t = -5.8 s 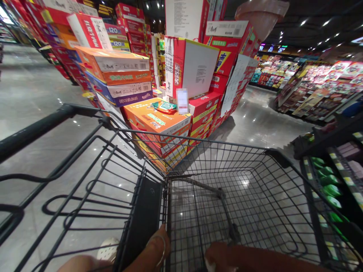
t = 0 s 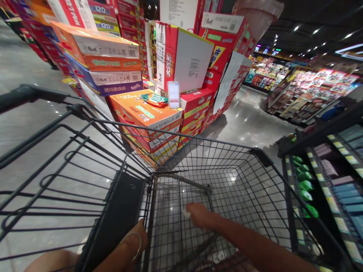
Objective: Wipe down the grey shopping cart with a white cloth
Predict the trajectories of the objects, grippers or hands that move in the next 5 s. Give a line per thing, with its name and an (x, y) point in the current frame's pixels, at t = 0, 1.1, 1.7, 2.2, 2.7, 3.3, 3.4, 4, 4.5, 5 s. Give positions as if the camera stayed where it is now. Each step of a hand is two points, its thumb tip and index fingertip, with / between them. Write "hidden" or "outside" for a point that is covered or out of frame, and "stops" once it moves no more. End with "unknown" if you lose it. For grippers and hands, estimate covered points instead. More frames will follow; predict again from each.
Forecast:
white cloth: (186, 213) hidden (209, 239) (210, 200) (203, 223) (210, 191) (211, 192) (198, 220) (198, 188) (196, 206)
right hand: (195, 219)/(189, 215) (208, 206)/(203, 206) (215, 243)/(209, 242) (216, 207)/(211, 204) (211, 232)/(201, 223) (216, 195)/(211, 193) (217, 196)/(212, 196) (203, 231)/(195, 225) (204, 195)/(197, 192) (202, 214)/(194, 207)

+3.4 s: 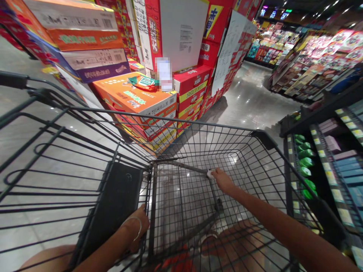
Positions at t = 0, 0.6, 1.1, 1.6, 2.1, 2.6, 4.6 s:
white cloth: (210, 175) (198, 200) (197, 172) (196, 188) (201, 175) (198, 187) hidden
left hand: (134, 252)/(141, 232) (135, 253)/(141, 232) (149, 236)/(147, 228) (180, 199)/(178, 187) (187, 210)/(180, 184) (188, 208)/(181, 184) (177, 205)/(175, 182)
right hand: (216, 178)/(211, 178) (203, 209)/(195, 204) (203, 178)/(196, 176) (202, 195)/(194, 189) (207, 183)/(199, 179) (203, 193)/(196, 188) unknown

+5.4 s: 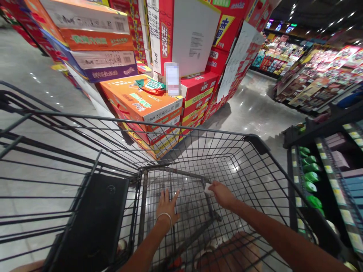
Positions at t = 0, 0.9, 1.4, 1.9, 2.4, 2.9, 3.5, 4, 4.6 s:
white cloth: (208, 188) (208, 210) (211, 213) (210, 238) (214, 195) (197, 256) (188, 227) (207, 229) (201, 211)
right hand: (216, 195)/(208, 195) (216, 211)/(209, 208) (221, 219)/(210, 209) (216, 243)/(208, 237) (222, 202)/(214, 196) (204, 268)/(197, 258) (195, 232)/(192, 235) (215, 236)/(213, 236) (206, 218)/(206, 223)

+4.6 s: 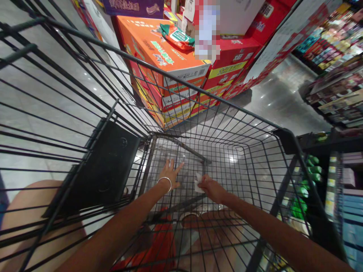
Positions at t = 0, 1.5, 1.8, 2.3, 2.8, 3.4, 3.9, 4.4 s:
white cloth: (199, 183) (202, 158) (209, 151) (203, 151) (204, 149) (204, 151) (197, 182) (216, 170)
left hand: (178, 185)/(183, 163) (174, 184)/(179, 164) (175, 184)/(179, 165) (175, 184)/(180, 163) (181, 164)/(186, 153) (186, 158)/(191, 150) (184, 158)/(191, 149) (176, 178)/(187, 163)
right hand: (202, 189)/(200, 193) (202, 164)/(200, 161) (211, 155)/(213, 155) (204, 158)/(200, 154) (207, 154)/(202, 151) (206, 156)/(202, 153) (203, 187)/(198, 185) (220, 176)/(215, 172)

